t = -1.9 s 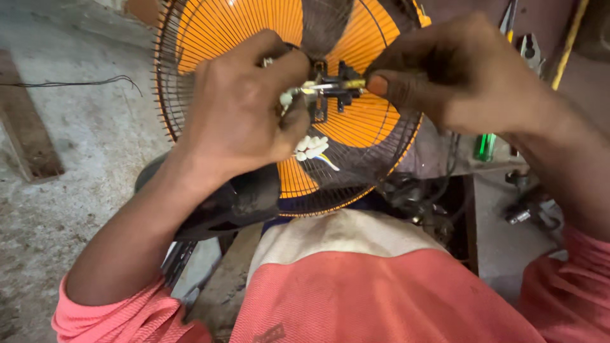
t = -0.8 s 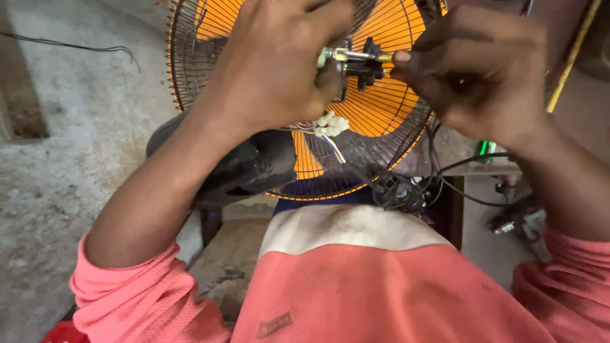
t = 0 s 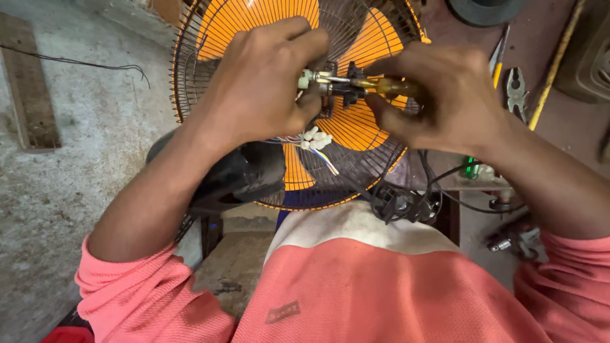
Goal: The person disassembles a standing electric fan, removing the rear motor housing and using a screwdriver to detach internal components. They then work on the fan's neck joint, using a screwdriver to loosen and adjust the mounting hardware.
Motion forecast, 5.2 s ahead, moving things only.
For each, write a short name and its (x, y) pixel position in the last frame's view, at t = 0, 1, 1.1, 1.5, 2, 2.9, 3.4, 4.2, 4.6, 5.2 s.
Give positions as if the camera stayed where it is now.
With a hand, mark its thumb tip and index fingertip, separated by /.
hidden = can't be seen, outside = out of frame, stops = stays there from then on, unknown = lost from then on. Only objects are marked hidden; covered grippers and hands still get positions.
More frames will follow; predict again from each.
left hand: (310, 89)/(310, 64) (315, 94)/(315, 61) (315, 96)/(315, 60) (315, 97)/(314, 64) (315, 92)/(314, 67) (310, 98)/(311, 71) (303, 99)/(308, 78) (311, 94)/(315, 72) (314, 90)/(317, 74) (320, 91)/(321, 77)
right hand: (387, 101)/(385, 87) (393, 97)/(390, 79) (397, 102)/(391, 88) (392, 101)/(387, 91) (385, 100)/(392, 90) (386, 101)/(399, 92) (382, 104)/(392, 90) (382, 100)/(390, 88) (383, 94)/(387, 77) (385, 88)/(388, 86)

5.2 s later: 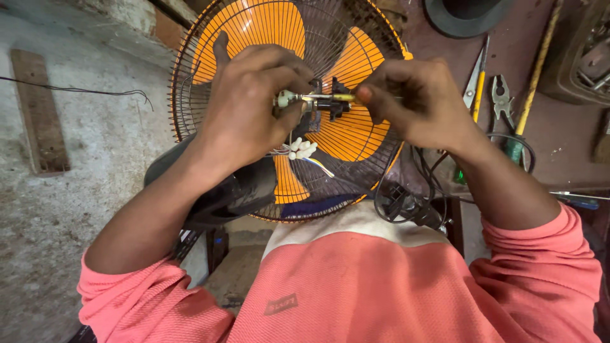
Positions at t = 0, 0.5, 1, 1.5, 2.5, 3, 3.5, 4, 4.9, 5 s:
amber-handled tester screwdriver: (351, 97) (359, 98) (358, 100) (357, 108) (359, 108) (395, 91) (486, 76) (534, 75) (546, 95) (552, 96)
black plastic bracket with metal link arm: (335, 101) (335, 101) (335, 101) (335, 101) (339, 107) (365, 108) (440, 83) (483, 80) (465, 88) (465, 88)
left hand: (301, 106)/(301, 95) (301, 108)/(305, 95) (299, 108)/(308, 95) (302, 109)/(309, 103) (308, 112)/(312, 102) (309, 114)/(309, 103) (304, 108)/(312, 102) (321, 108)/(333, 106) (475, 83)/(492, 72) (482, 69)/(495, 65)
right hand: (362, 102)/(365, 100) (364, 107)/(363, 95) (360, 109)/(364, 94) (362, 108)/(364, 100) (339, 125)/(340, 95) (365, 125)/(372, 96) (426, 102)/(448, 78) (471, 95)/(511, 93) (503, 106)/(514, 91) (509, 107)/(523, 101)

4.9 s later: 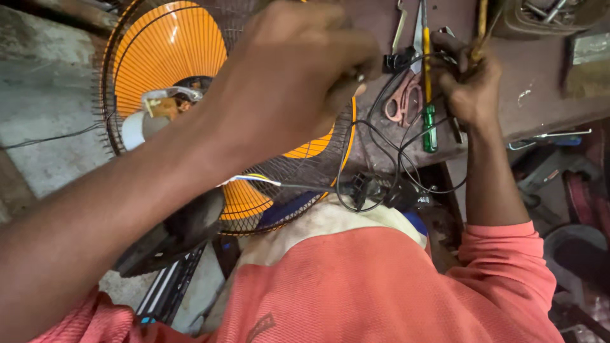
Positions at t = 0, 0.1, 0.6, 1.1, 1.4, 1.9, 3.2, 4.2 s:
amber-handled tester screwdriver: (478, 52) (485, 52) (483, 51) (466, 51) (443, 47) (502, 71) (479, 163) (507, 37)
black plastic bracket with metal link arm: (398, 61) (398, 61) (398, 61) (398, 61) (413, 58) (446, 62) (435, 108) (473, 41)
left hand: (353, 81)/(361, 68) (369, 58)/(379, 53) (402, 16)/(411, 10) (387, 43)/(396, 34) (392, 34)/(402, 28) (402, 28)/(398, 6) (411, 63)/(441, 43) (374, 50)/outside
right hand: (439, 73)/(445, 55) (446, 72)/(457, 63) (444, 69)/(461, 62) (437, 65)/(445, 41) (408, 62)/(432, 34) (445, 80)/(481, 82) (406, 127)/(457, 137) (464, 46)/(487, 33)

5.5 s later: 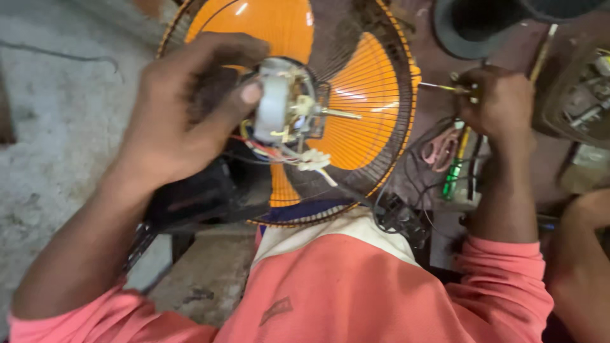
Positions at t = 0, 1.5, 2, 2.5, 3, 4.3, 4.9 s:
electric fan with orange blades: (286, 103) (269, 109) (270, 106) (268, 107) (266, 108) (263, 108) (270, 107)
amber-handled tester screwdriver: (457, 90) (358, 95) (370, 120) (350, 149) (318, 163) (345, 79) (349, 114)
left hand: (253, 90)/(251, 53) (251, 112)/(254, 80) (250, 111)/(252, 84) (247, 113)/(250, 84) (244, 115)/(248, 89) (239, 110)/(245, 92) (245, 104)/(247, 87)
right hand: (457, 94)/(460, 83) (318, 126)/(324, 115) (320, 122)/(327, 108) (316, 115)/(319, 107) (305, 117)/(314, 108) (311, 114)/(312, 121) (366, 122)/(359, 102)

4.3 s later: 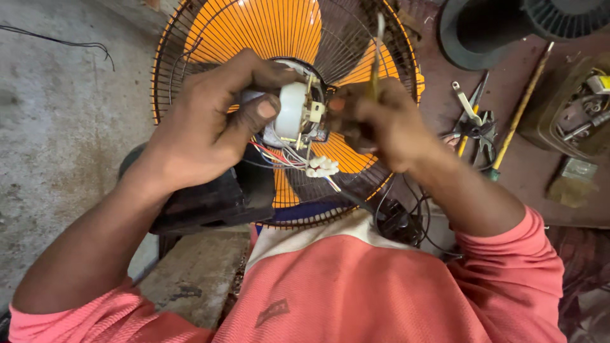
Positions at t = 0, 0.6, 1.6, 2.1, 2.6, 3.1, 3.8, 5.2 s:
electric fan with orange blades: (286, 101) (296, 99) (298, 98) (297, 99) (298, 101) (297, 101) (302, 94) (299, 98)
amber-handled tester screwdriver: (375, 76) (378, 112) (377, 114) (378, 116) (376, 112) (372, 109) (378, 110) (372, 119)
left hand: (273, 101)/(281, 82) (281, 95)/(283, 77) (279, 103)/(290, 77) (279, 103)/(291, 76) (281, 105)/(296, 76) (282, 103)/(299, 68) (323, 115)/(325, 100) (325, 120)/(328, 103)
right hand: (337, 110)/(336, 118) (394, 121)/(391, 101) (396, 119)/(388, 103) (397, 121)/(391, 103) (397, 117)/(386, 101) (392, 116)/(380, 98) (401, 115)/(386, 96) (378, 125)/(383, 110)

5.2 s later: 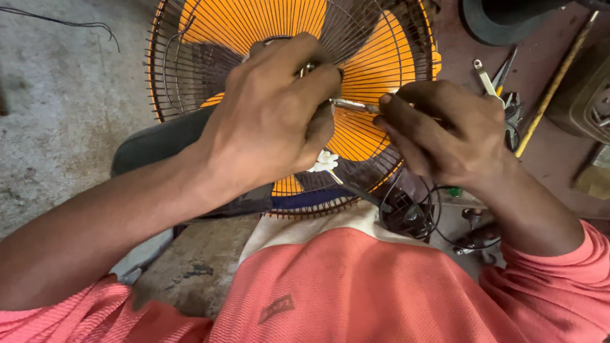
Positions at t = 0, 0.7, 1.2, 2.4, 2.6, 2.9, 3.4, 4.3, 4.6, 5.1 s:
electric fan with orange blades: (293, 88) (293, 90) (293, 91) (286, 95) (292, 84) (305, 75) (324, 100) stops
amber-handled tester screwdriver: (374, 108) (377, 111) (393, 92) hidden hidden hidden hidden hidden hidden hidden
black plastic fan neck joint: (406, 213) (406, 213) (406, 213) (418, 215) (416, 210) (419, 203) (418, 206) (404, 214) (408, 207) (403, 198)
black power cord: (431, 192) (431, 192) (431, 192) (447, 191) (447, 191) (452, 191) (458, 196) (443, 196) (461, 192) (456, 228)
left hand: (322, 110)/(323, 92) (321, 111)/(325, 85) (292, 117)/(280, 39) (211, 184)/(214, 177) (205, 155)/(203, 148) (217, 134)/(211, 109) (249, 163)/(213, 151) (418, 248)/(412, 208) (416, 244)/(408, 200) (416, 239)/(407, 200)
right hand: (381, 114)/(385, 98) (383, 112)/(384, 99) (398, 107)/(400, 87) (416, 228)/(434, 212) (417, 227)/(435, 209) (415, 221)/(436, 204) (408, 221)/(433, 205) (466, 117)/(478, 103) (419, 179)/(415, 160) (472, 240)/(474, 232)

